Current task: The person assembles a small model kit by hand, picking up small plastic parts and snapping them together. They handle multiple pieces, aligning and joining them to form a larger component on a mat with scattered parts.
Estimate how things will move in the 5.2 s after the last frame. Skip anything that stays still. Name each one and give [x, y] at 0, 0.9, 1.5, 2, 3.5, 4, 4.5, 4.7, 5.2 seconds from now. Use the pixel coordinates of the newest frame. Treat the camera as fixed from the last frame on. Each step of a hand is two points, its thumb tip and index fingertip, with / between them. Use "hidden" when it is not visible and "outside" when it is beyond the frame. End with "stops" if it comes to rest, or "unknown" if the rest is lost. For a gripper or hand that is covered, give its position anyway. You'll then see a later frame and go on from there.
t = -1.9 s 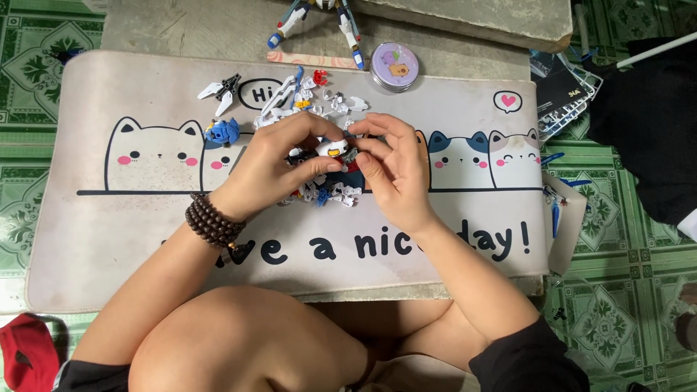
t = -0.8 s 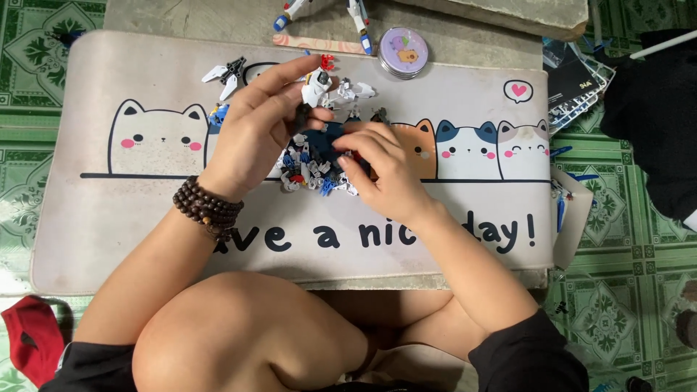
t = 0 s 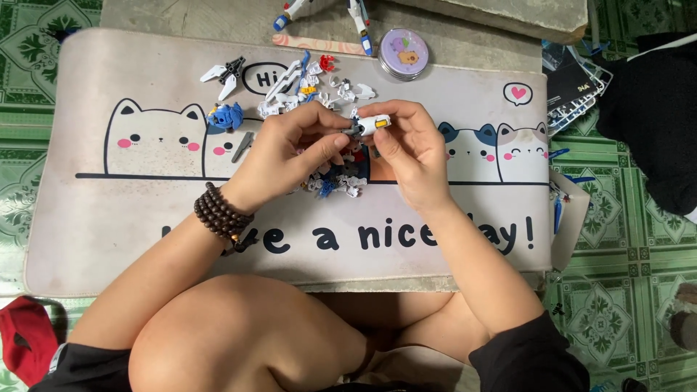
white and grey model limb with yellow accent: [367, 126] [398, 105] [369, 127] [372, 122] [361, 135] [361, 137] [364, 136] [365, 138] [366, 142]
left hand: [343, 140]/[346, 127] [313, 125]/[320, 119] [323, 131]/[319, 130] [326, 137]/[328, 132] [331, 157]/[326, 184] [329, 155]/[326, 174] [339, 146]/[336, 178] [341, 149]/[340, 182] [347, 158]/[344, 190]
right hand: [376, 128]/[375, 105] [415, 99]/[406, 82] [379, 124]/[372, 101] [384, 118]/[377, 95] [378, 137]/[374, 111] [380, 138]/[375, 114] [385, 137]/[374, 115] [385, 135]/[373, 114] [392, 130]/[371, 119]

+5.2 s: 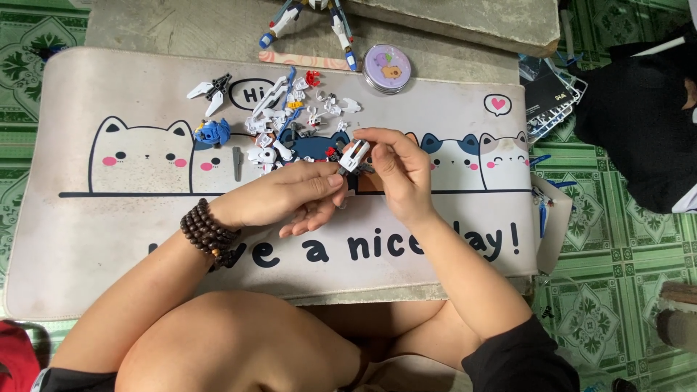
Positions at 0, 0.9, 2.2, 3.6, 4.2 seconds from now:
white and grey model limb with yellow accent: [353, 158] [351, 152] [351, 156] [365, 142] [366, 137]
left hand: [336, 174]/[333, 205] [334, 171]/[316, 172] [331, 170]/[330, 159] [246, 116]/[261, 111] [264, 131]/[264, 127]
right hand: [377, 146]/[357, 136] [373, 152]/[356, 127] [369, 152]/[361, 138] [379, 134]/[369, 112] [382, 128]/[369, 109]

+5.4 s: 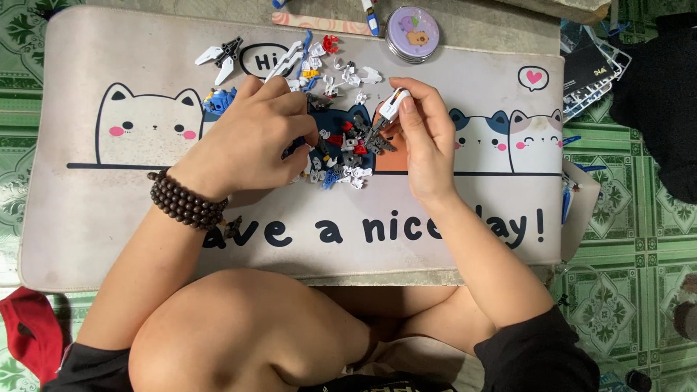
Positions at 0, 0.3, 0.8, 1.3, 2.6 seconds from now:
white and grey model limb with yellow accent: [388, 112] [393, 109] [381, 115] [383, 107] [403, 95]
left hand: [300, 150]/[304, 141] [305, 127]/[307, 126] [312, 117]/[327, 102] [351, 105]/[341, 73] [316, 123]/[345, 114]
right hand: [406, 102]/[392, 84] [412, 98]/[401, 79] [398, 102]/[379, 92] [403, 94]/[384, 82] [426, 79]/[410, 63]

